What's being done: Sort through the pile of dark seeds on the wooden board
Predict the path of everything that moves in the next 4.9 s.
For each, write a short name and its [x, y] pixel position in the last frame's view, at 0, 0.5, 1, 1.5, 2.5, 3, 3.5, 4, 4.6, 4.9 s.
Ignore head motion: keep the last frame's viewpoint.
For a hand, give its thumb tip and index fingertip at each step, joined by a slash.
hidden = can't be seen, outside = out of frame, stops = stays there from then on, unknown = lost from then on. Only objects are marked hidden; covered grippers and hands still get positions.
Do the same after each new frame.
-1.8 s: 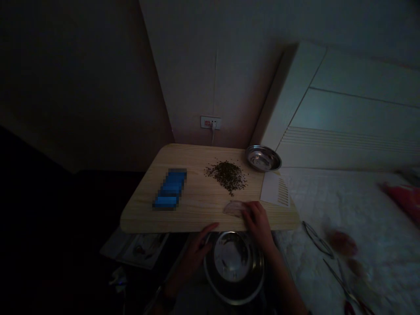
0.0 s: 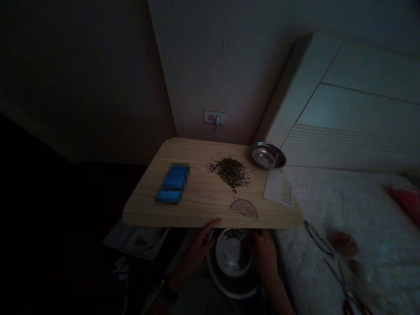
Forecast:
clear plastic protractor: [244, 208] [244, 208] [244, 208] [244, 208] [244, 205] [245, 198] [245, 201] [244, 200] [243, 197] [244, 203]
right hand: [253, 240]/[248, 237] [253, 244]/[250, 244] [260, 204]/[258, 205] [256, 182]/[254, 182] [249, 212]/[253, 203] [251, 205]/[247, 199] [250, 208]/[247, 203] [250, 207]/[246, 202] [249, 205]/[245, 200] [251, 209]/[246, 205]

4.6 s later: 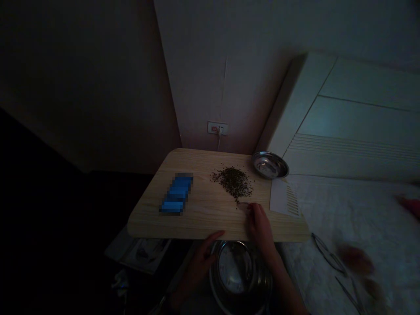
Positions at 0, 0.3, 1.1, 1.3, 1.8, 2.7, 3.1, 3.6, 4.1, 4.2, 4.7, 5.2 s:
clear plastic protractor: [246, 207] [248, 213] [248, 213] [246, 209] [245, 210] [229, 210] [230, 220] [233, 240] [236, 230] [237, 228] [254, 215] [255, 221]
right hand: [253, 215]/[248, 210] [254, 220]/[249, 215] [254, 220]/[250, 216] [253, 217]/[248, 212] [250, 216]/[246, 210] [236, 214]/[229, 209] [239, 226]/[231, 223] [242, 240]/[236, 239] [245, 233]/[239, 231] [246, 232]/[241, 229] [258, 222]/[261, 208] [252, 255]/[246, 245]

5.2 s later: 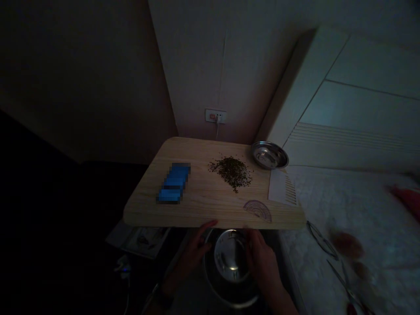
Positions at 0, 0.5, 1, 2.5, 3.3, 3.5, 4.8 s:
right hand: [249, 243]/[243, 234] [250, 247]/[240, 236] [246, 240]/[241, 238] [246, 245]/[243, 246] [254, 184]/[251, 185] [255, 179]/[253, 181] [245, 250]/[240, 241]

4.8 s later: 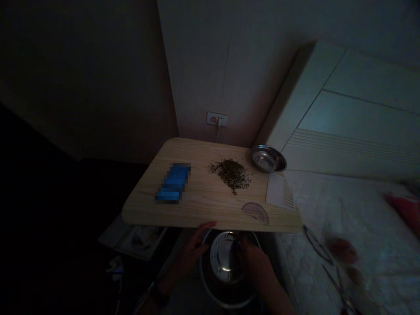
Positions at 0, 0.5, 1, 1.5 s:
right hand: [242, 252]/[237, 242] [244, 244]/[238, 242] stops

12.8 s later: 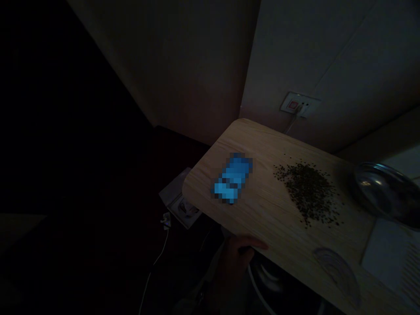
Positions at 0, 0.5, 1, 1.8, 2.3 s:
clear plastic protractor: [337, 273] [337, 273] [337, 273] [331, 251] [333, 241]
large steel bowl: [282, 287] [284, 285] [278, 285] [276, 286] [274, 288]
left hand: [250, 255]/[268, 251] [248, 253]/[262, 248] [251, 248]/[261, 242] [250, 248]/[259, 239] [248, 249]/[257, 238]

